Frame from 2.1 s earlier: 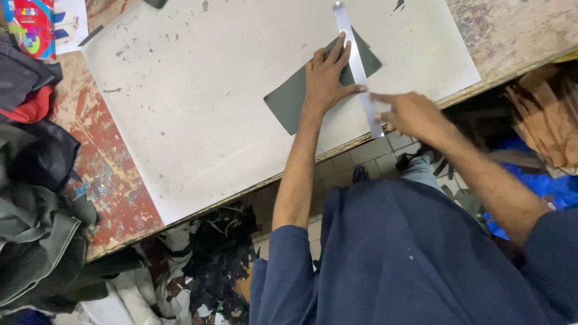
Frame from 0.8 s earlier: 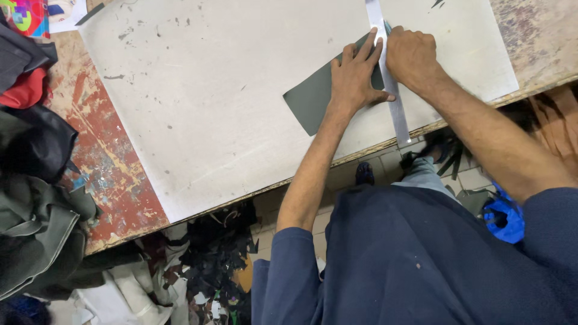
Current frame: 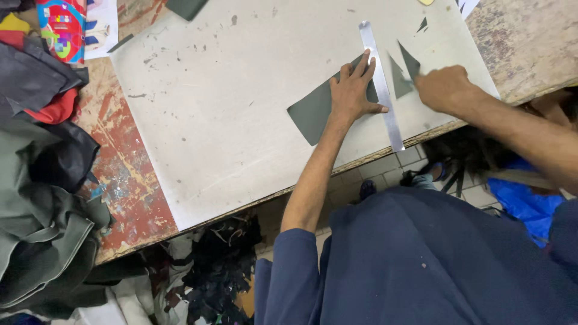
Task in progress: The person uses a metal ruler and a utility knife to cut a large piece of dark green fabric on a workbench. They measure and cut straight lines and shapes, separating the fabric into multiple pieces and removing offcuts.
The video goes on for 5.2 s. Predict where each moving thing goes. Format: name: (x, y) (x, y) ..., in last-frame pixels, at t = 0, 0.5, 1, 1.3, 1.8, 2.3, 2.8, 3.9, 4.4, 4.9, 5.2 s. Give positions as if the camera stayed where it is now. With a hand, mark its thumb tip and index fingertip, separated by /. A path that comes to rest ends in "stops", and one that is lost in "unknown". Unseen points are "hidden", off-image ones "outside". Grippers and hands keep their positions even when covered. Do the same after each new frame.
metal ruler: (382, 87) (394, 106) (343, 154) (315, 144) (270, 139) (263, 136) (262, 135) (249, 110) (252, 116) (260, 127) (255, 116)
blue utility knife: (403, 103) (421, 141) (388, 163) (345, 171) (342, 175) (343, 174) (354, 170) hidden (340, 96) (341, 85) (352, 14)
dark green fabric panel: (325, 104) (332, 98) (347, 82) (347, 82) (347, 82) (347, 82) (347, 82) (347, 82) (347, 82) (359, 104) (353, 48)
curved triangular green offcut: (409, 61) (386, 64) stops
triangular green offcut: (399, 81) (389, 138) (357, 165) (323, 169) (319, 169) (322, 164) (321, 166) hidden hidden hidden hidden
left hand: (384, 118)/(372, 61) (374, 105)/(365, 66) (299, 125)/(297, 113) (297, 120)/(291, 105) (294, 120)/(298, 102) (303, 128)/(291, 99) (310, 133)/(291, 97) (309, 144)/(289, 96) (309, 138)/(292, 94) (315, 149)/(301, 112) (312, 133)/(282, 115)
right hand: (426, 87)/(428, 86) (402, 149)/(411, 149) (369, 172)/(367, 167) (332, 177)/(334, 174) (325, 179)/(326, 171) (327, 176)/(329, 169) (345, 171)/(348, 174) (316, 145)/(322, 142) (345, 106)/(346, 101) (346, 92)/(345, 79) (350, 24)/(352, 16)

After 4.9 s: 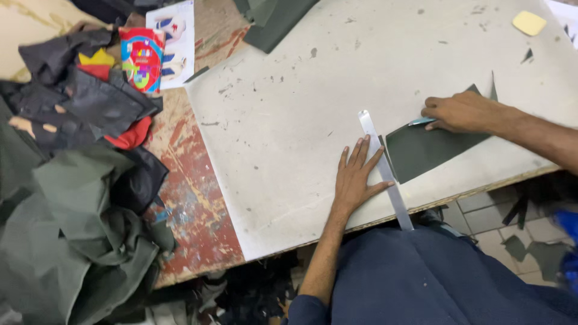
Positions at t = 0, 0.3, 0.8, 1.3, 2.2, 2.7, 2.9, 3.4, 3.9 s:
metal ruler: (387, 172) (381, 160) (380, 132) (382, 134) outside outside outside outside hidden
blue utility knife: (422, 121) (439, 53) hidden hidden (541, 146) outside outside outside outside
dark green fabric panel: (433, 140) (428, 84) hidden hidden hidden hidden hidden hidden hidden
left hand: (395, 186)/(381, 147) (392, 169)/(361, 149) (385, 166)/(359, 160) (393, 167)/(369, 169) (508, 125)/(487, 109) (384, 170)/(348, 160) (388, 182)/(344, 178) outside (450, 78)/(443, 60)
right hand: (429, 129)/(426, 115) (437, 62)/(437, 55) outside unknown

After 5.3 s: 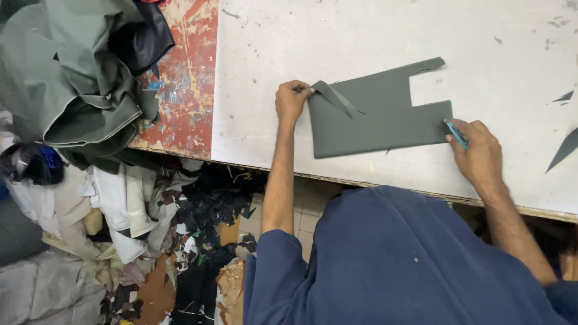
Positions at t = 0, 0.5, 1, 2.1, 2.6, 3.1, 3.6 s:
blue utility knife: (457, 135) (465, 134) (462, 135) (463, 129) (446, 131) (418, 138) (421, 138)
left hand: (312, 90)/(308, 89) (311, 80)/(307, 84) (297, 62)/(292, 60) (373, 140)/(359, 106) stops
right hand: (448, 138)/(451, 121) (454, 140)/(456, 123) (452, 138)/(453, 121) (455, 134)/(463, 121) (439, 134)/(447, 124) (411, 141)/(421, 128) (412, 141)/(427, 127)

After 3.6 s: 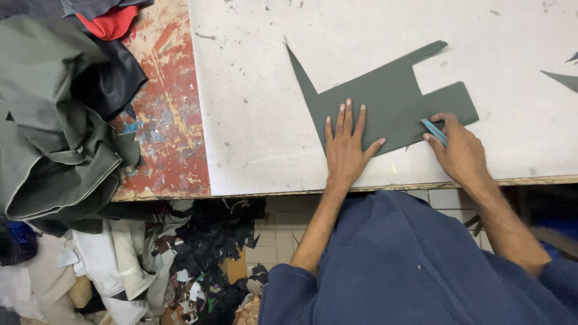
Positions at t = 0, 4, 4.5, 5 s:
left hand: (385, 142)/(362, 108) (368, 144)/(358, 114) (351, 142)/(356, 120) (350, 148)/(363, 124)

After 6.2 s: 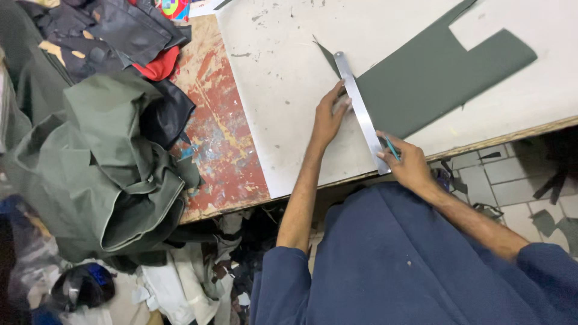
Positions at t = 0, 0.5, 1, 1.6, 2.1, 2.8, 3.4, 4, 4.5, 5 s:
metal ruler: (361, 113) (359, 111) (357, 112) (359, 112) (362, 114) (360, 119) (361, 120) (336, 125) stops
blue utility knife: (392, 149) (380, 143) (374, 146) (383, 126) (355, 84) (350, 85) (365, 75) (381, 64) (397, 47) (397, 111)
left hand: (349, 102)/(342, 80) (356, 109)/(347, 86) (361, 124)/(346, 87) (364, 130)/(345, 85) (365, 132)/(344, 87) (363, 137)/(344, 84) (366, 136)/(347, 84) (356, 93)/(329, 62) (354, 100)/(317, 71) (306, 92)/(316, 67)
right hand: (380, 154)/(380, 132) (374, 145)/(373, 127) (372, 151)/(370, 129) (385, 137)/(389, 131) (353, 91)/(352, 77) (352, 93)/(351, 80) (388, 172)/(386, 156) (374, 73)/(358, 71) (376, 70)/(360, 70) (390, 122)/(373, 121)

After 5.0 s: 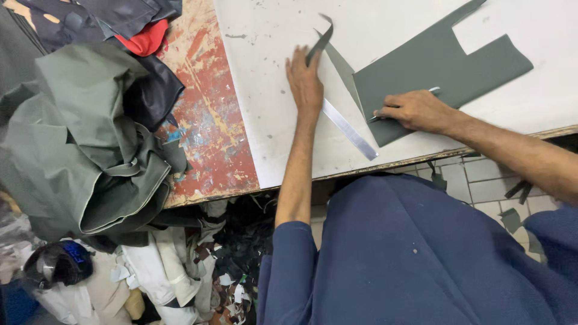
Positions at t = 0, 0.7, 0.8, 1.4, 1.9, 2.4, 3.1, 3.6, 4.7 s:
blue utility knife: (405, 104) (410, 101) (409, 102) (551, 37) (498, 34) (460, 28) (472, 68) (475, 91) (508, 64)
notched dark green fabric piece: (424, 77) (424, 77) (424, 77) (424, 77) (433, 83) (433, 91) (413, 75) (415, 75) outside
long pointed green fabric offcut: (332, 54) (302, 67) (302, 67) (302, 67) (302, 67) (302, 67) (302, 67) (302, 67) hidden
small green fabric tab offcut: hidden hidden hidden hidden hidden (482, 13) (496, 29) (497, 41) (497, 41)
left hand: (309, 76)/(322, 50) (388, 125)/(381, 89) (387, 125)/(380, 90) (390, 131)/(381, 94) (400, 95)/(397, 77) (460, 25)/(457, 11) (465, 13)/(463, 10) (460, 15)/(459, 9) outside
right hand: (396, 114)/(379, 112) (393, 117)/(385, 113) (393, 118)/(385, 114) (571, 39)/(550, 32) (514, 45)/(510, 50) (462, 48)/(470, 45) (476, 80)/(480, 82) (483, 104)/(488, 109) (506, 71)/(513, 76)

